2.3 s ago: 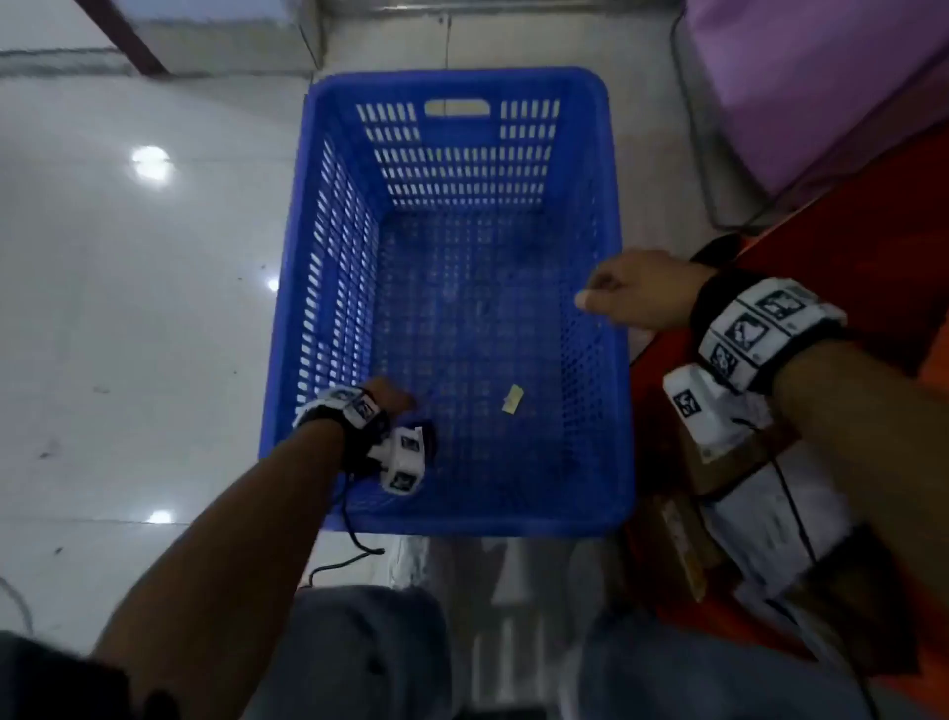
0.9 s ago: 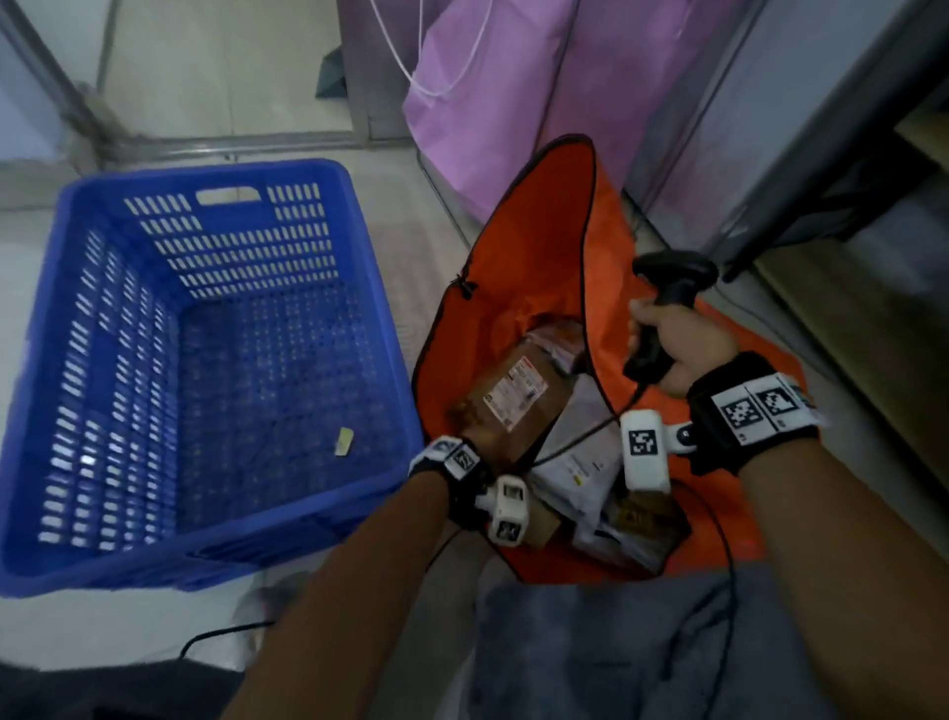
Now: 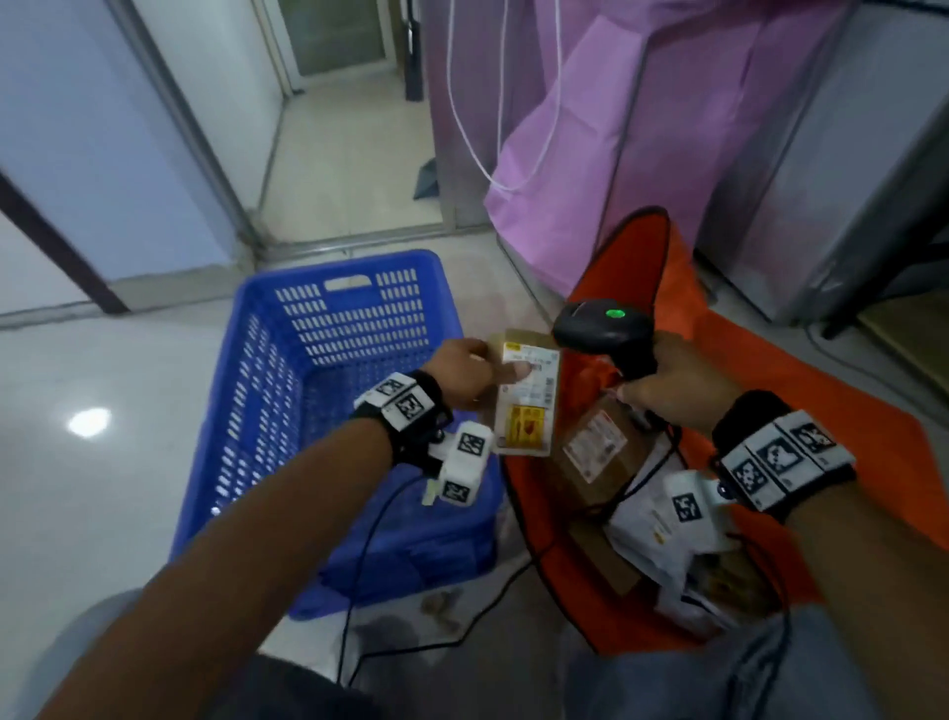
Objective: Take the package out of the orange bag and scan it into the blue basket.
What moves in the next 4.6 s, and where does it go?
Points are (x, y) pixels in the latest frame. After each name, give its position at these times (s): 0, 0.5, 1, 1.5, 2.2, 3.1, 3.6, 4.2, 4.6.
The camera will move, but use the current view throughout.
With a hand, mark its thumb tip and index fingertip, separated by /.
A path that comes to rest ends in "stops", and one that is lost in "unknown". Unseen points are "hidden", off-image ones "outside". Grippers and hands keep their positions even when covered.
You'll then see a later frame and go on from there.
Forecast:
black barcode scanner: (611, 333) (439, 400) (477, 387) (648, 395) (686, 388) (487, 343) (485, 373) (499, 369) (514, 363)
small flat box with yellow and white label: (526, 393) (388, 419) (333, 443) (316, 474) stops
bulky taped brown box: (596, 451) (596, 451) (596, 451) (596, 451) (609, 449) (395, 377) (382, 400) (384, 409) (365, 428)
left hand: (527, 365)/(509, 368) (356, 396)/(358, 403) (315, 422)/(296, 435) (559, 418)/(552, 433) (613, 455)/(590, 464) (389, 368)/(358, 369) (363, 394)/(336, 396) (363, 408)/(332, 412) (345, 419)/(322, 430)
right hand: (627, 394)/(607, 367) (491, 421)/(449, 410) (526, 422)/(502, 413) (673, 443)/(666, 434) (700, 432)/(684, 417) (524, 376)/(510, 377) (523, 405)/(524, 401) (540, 407)/(528, 402) (550, 406)/(529, 401)

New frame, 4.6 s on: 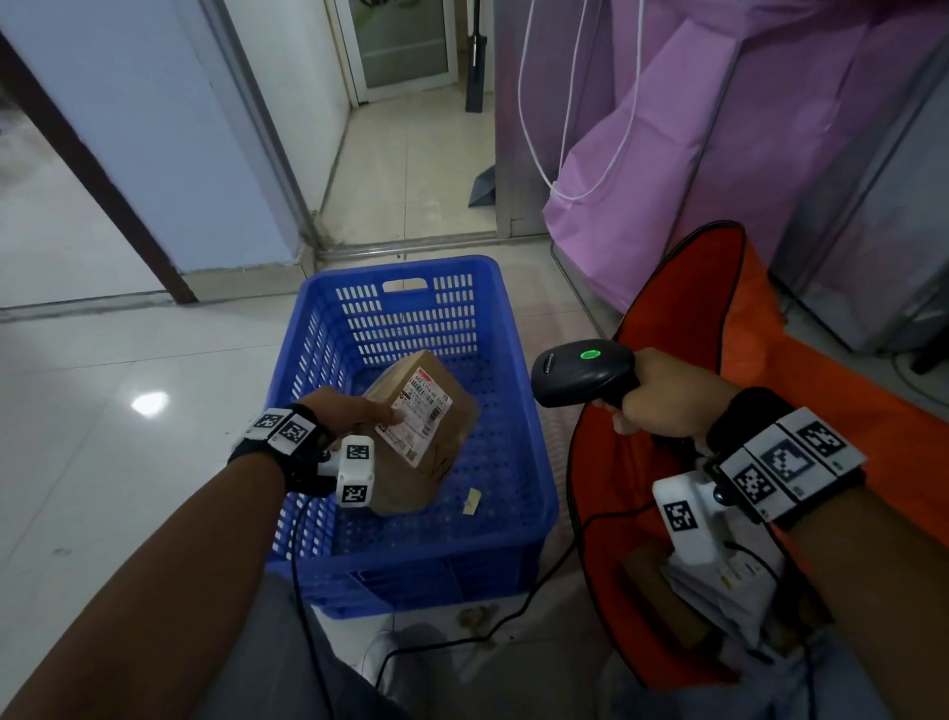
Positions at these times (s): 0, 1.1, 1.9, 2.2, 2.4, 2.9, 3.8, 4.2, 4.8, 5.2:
black barcode scanner: (587, 374) (791, 446) (723, 433) (731, 410) (751, 359) (623, 342) (502, 361) (505, 383) (608, 337) (755, 387)
bulky taped brown box: (417, 430) (409, 491) stops
small cardboard box with white label: (664, 594) (664, 594) (697, 634) (682, 532) (646, 411) (524, 342) (440, 374) (435, 382) (381, 447) (348, 488)
left hand: (403, 420)/(378, 428) (667, 560)/(653, 559) (684, 589)/(672, 582) (684, 510)/(658, 503) (620, 423)/(637, 378) (485, 357)/(494, 300) (410, 340)/(398, 330) (399, 346)/(386, 334) (388, 371)/(374, 378) (636, 489)/(634, 498)
right hand: (623, 423)/(602, 416) (821, 500)/(800, 485) (752, 465)/(740, 463) (762, 445)/(767, 448) (755, 416)/(759, 413) (575, 319)/(561, 332) (487, 398)/(484, 362) (493, 424)/(481, 370) (593, 382)/(589, 354) (736, 435)/(763, 432)

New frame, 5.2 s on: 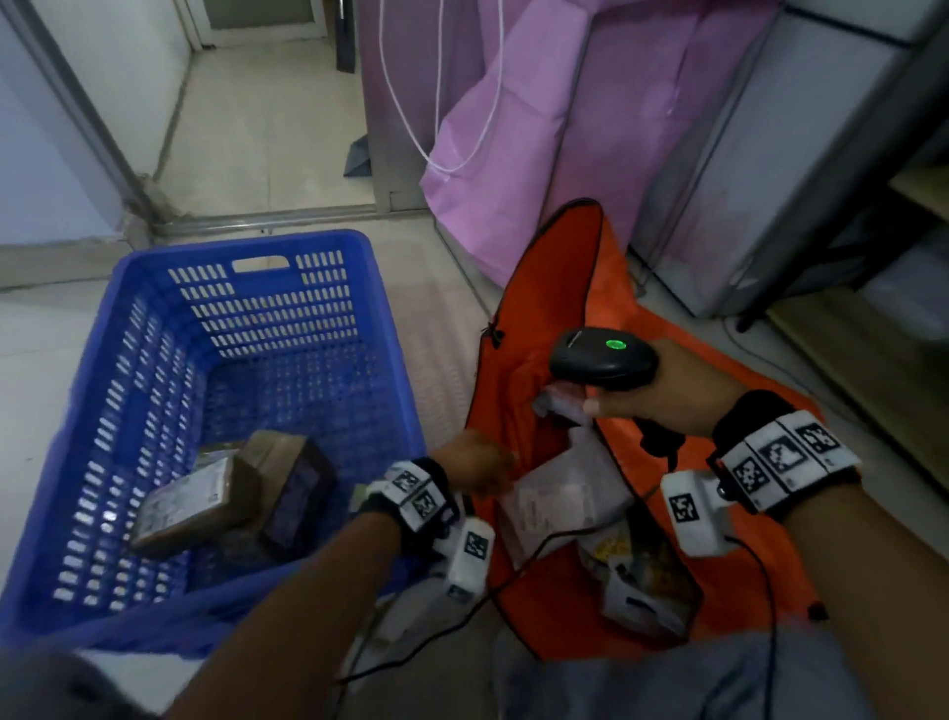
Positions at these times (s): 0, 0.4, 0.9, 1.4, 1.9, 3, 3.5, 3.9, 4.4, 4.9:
black barcode scanner: (607, 361) (655, 360) (639, 342) (433, 349) (354, 377) (380, 362) (653, 355) (663, 386) (632, 387) (658, 345)
pale gray plastic mailer: (564, 497) (560, 499) (551, 449) (337, 352) (277, 375) (286, 399) (328, 480) stops
white mailers with yellow stickers: (630, 572) (630, 572) (630, 572) (630, 572) (630, 572) (630, 572) (630, 572) (630, 572) (608, 491) (593, 381)
left hand: (512, 467)/(510, 477) (529, 531)/(529, 535) (549, 455)/(536, 453) (299, 353)/(308, 352) (232, 373)/(235, 372) (221, 396)/(215, 404) (418, 388)/(416, 398) unknown
right hand: (593, 408)/(614, 404) (625, 394)/(640, 395) (609, 377)/(625, 382) (466, 396)/(417, 348) (395, 416)/(315, 375) (399, 409)/(361, 362) (639, 404)/(632, 381) (663, 430)/(670, 423) (643, 417)/(642, 391) (668, 388)/(675, 385)

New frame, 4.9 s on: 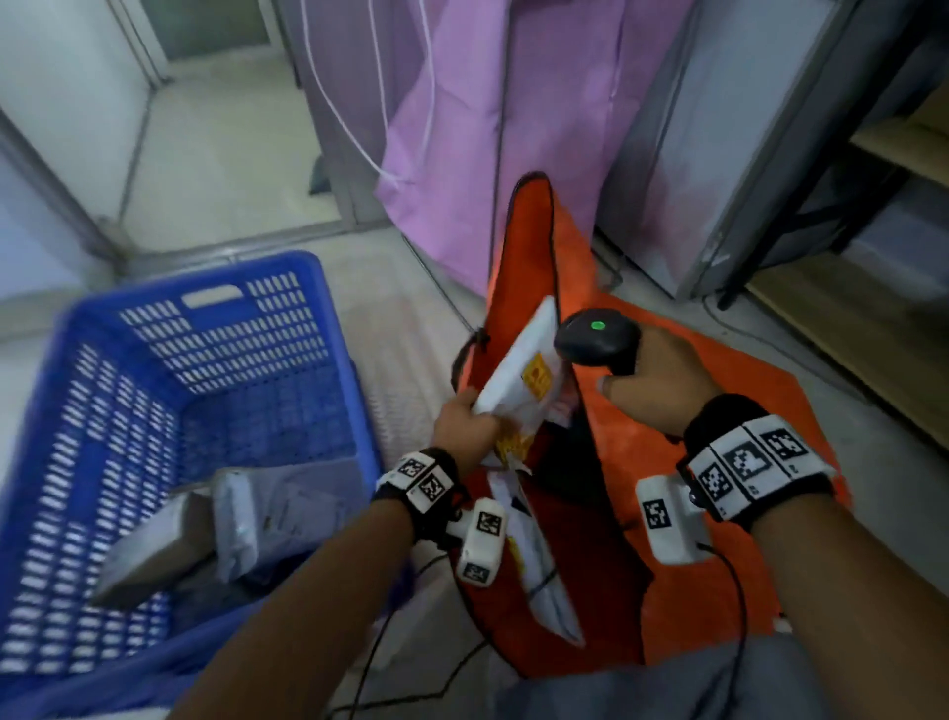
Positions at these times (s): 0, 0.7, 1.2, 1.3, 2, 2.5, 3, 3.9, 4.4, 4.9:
black barcode scanner: (599, 340) (440, 283) (324, 303) (256, 339) (123, 338) (191, 334) (178, 353) (205, 354) (263, 354) (292, 383)
white mailers with yellow stickers: (522, 389) (245, 232) (192, 379) (166, 381) (83, 419) (100, 421) (147, 436) (205, 474) (109, 437) (121, 390)
left hand: (513, 422)/(497, 412) (131, 278)/(80, 214) (67, 362)/(46, 324) (28, 365)/(22, 320) outside (25, 398)/(8, 357) (105, 365)/(85, 326) (161, 383)/(160, 409) (26, 395)/(30, 384) (1, 374)/(2, 364)
right hand: (614, 384)/(620, 381) (445, 339)/(437, 311) (319, 374)/(328, 365) (268, 409)/(258, 385) (171, 406)/(90, 412) (222, 401)/(152, 392) (116, 415)/(141, 359) (165, 409)/(188, 343) (232, 399)/(254, 365) (239, 378)/(237, 399)

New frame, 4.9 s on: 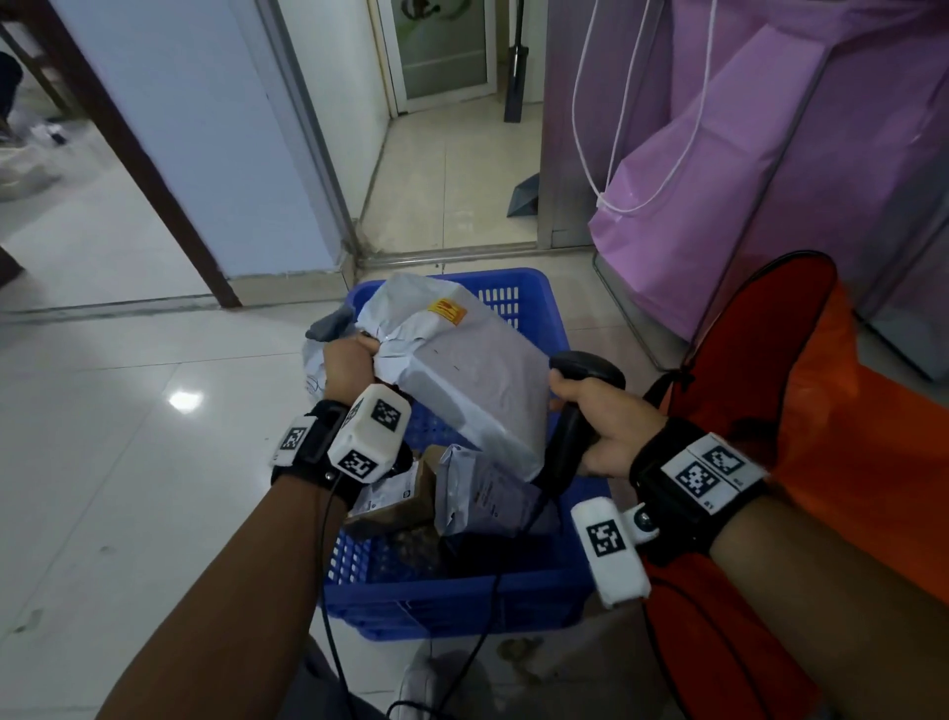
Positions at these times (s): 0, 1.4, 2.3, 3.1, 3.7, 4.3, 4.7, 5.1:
black barcode scanner: (581, 392) (597, 323) (555, 386) (559, 380) (595, 375) (860, 371) outside (897, 433)
white mailers with yellow stickers: (460, 368) (473, 362) (452, 367) (461, 364) (455, 377) (428, 451) stops
left hand: (384, 339)/(391, 332) (418, 320)/(418, 333) (410, 331)/(405, 337) (418, 338)/(415, 338) (414, 343)/(406, 345) (539, 385)/(520, 382) (772, 545)/(774, 559) (866, 691)/(833, 678)
right hand: (539, 378)/(529, 395) (590, 375)/(590, 373) (567, 427)/(555, 413) (573, 423)/(567, 413) (609, 426)/(600, 413) (822, 422)/(838, 413) (939, 462)/outside (884, 473)/(916, 476)

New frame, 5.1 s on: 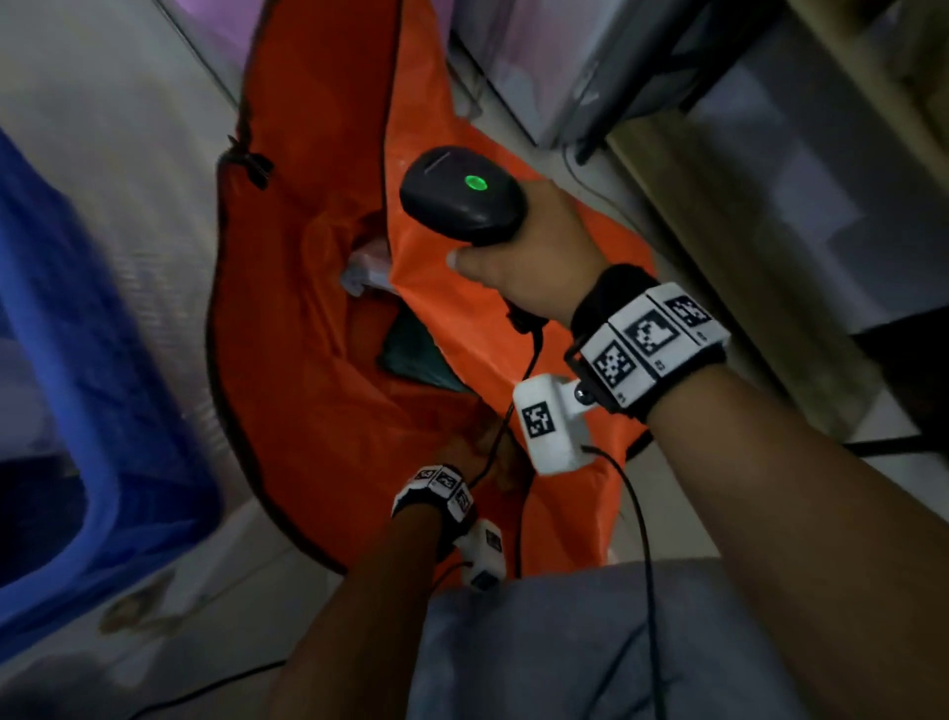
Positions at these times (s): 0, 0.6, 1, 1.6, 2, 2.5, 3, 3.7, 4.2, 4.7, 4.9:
black barcode scanner: (464, 197) (472, 234) (472, 240) (423, 92) (447, 38) outside outside hidden hidden hidden hidden
cardboard box with handwritten numbers: (501, 453) (498, 441) (512, 448) (363, 368) (179, 202) hidden hidden hidden outside outside outside
left hand: (485, 450)/(467, 446) (509, 450)/(501, 455) (515, 442)/(507, 443) (321, 374)/(299, 369) (64, 279)/outside unknown
right hand: (459, 257)/(484, 253) (457, 285)/(474, 282) (451, 290)/(468, 286) (426, 184)/(433, 177) (342, 114)/(379, 138) unknown

